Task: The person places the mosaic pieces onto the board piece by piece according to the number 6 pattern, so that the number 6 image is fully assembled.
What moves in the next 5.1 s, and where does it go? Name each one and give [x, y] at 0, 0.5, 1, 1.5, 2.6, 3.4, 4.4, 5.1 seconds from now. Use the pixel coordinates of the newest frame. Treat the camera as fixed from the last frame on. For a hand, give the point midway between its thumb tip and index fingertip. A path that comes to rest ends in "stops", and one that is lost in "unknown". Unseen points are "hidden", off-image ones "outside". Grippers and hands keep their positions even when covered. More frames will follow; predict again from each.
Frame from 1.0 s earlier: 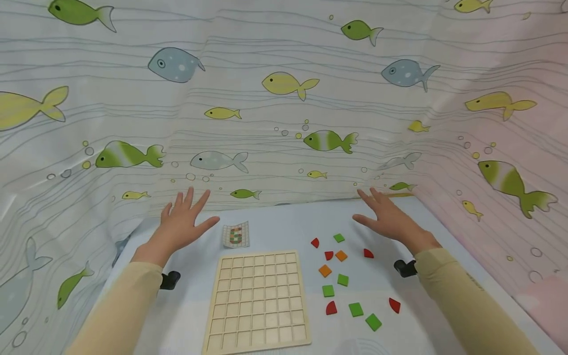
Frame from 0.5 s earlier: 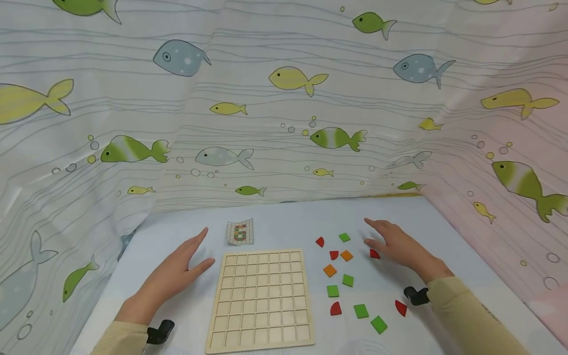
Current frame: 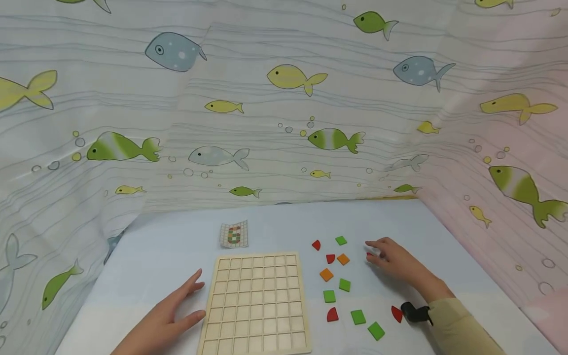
red quarter-circle tile: [372, 257] [372, 257] [369, 257] [349, 249] [274, 263] [268, 271] stops
left hand: [198, 291] [203, 314] stops
right hand: [363, 253] [368, 261] [366, 262] [346, 254] [269, 269] [263, 279] [317, 266] [324, 273]

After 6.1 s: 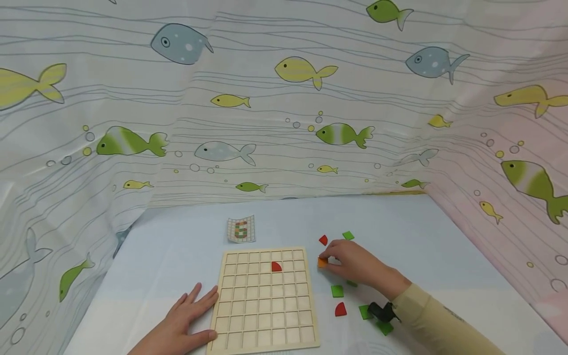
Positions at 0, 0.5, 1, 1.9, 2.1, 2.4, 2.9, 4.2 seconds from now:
orange square tile: [323, 262] [297, 260] [277, 262] [264, 268] stops
right hand: [318, 267] [292, 262] [270, 264] [257, 273] [257, 274] [257, 272] [283, 258] [332, 305]

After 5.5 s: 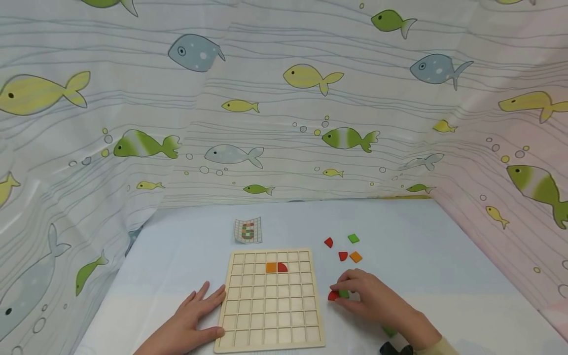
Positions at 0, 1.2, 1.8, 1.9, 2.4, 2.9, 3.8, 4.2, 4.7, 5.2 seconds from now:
red quarter-circle tile: [334, 296] [278, 259] [261, 265] stops
right hand: [329, 300] [271, 264] [255, 270] [253, 272] [253, 275] [259, 271] [326, 260] [352, 275] [361, 301] [362, 313]

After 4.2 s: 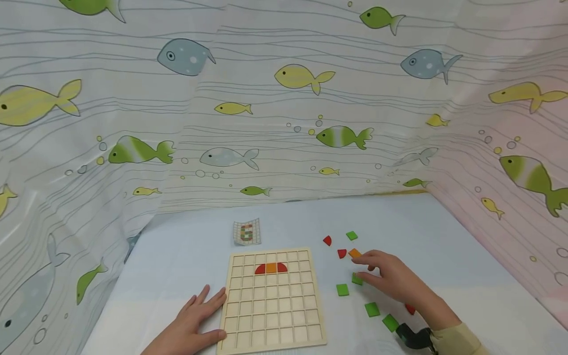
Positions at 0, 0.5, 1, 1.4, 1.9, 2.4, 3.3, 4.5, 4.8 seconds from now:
green square tile: [372, 310] [372, 310] [370, 305] [367, 302] [355, 285] [324, 270] [278, 268] [258, 280] [257, 281]
right hand: [350, 272] [360, 297] [362, 309] [363, 308] [350, 293] [319, 276] [274, 272] [251, 286] [252, 288]

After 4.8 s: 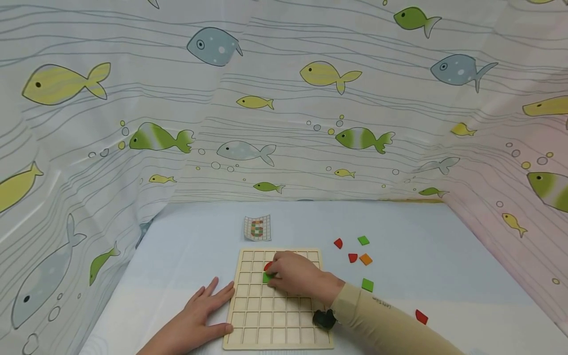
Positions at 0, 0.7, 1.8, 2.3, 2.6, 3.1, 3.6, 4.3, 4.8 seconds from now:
orange square tile: [366, 259] [366, 259] hidden [366, 257] [367, 259] [369, 260] [366, 257] [341, 256] [312, 267]
right hand: [263, 286] [284, 276] [346, 259] [358, 261] [360, 262] [365, 264] [362, 262] [337, 260] [308, 272]

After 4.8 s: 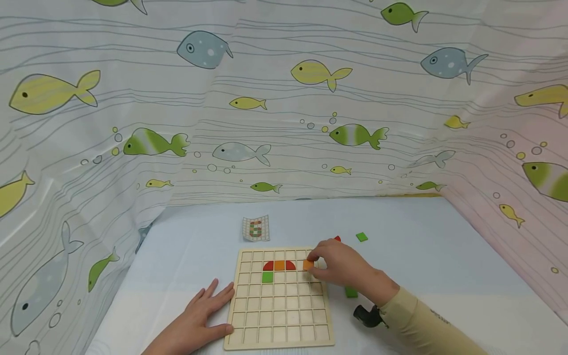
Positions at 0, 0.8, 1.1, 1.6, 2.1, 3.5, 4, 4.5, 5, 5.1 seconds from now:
orange square tile: [309, 265] [274, 286] [269, 289] stops
green square tile: [351, 292] [351, 292] [351, 292] [351, 292] [351, 292] [351, 292] [351, 290] [348, 285] [337, 278] [332, 276]
right hand: [305, 270] [269, 289] [263, 292] [261, 295] [264, 291] [345, 287] [346, 295] [343, 289] [332, 283] [327, 282]

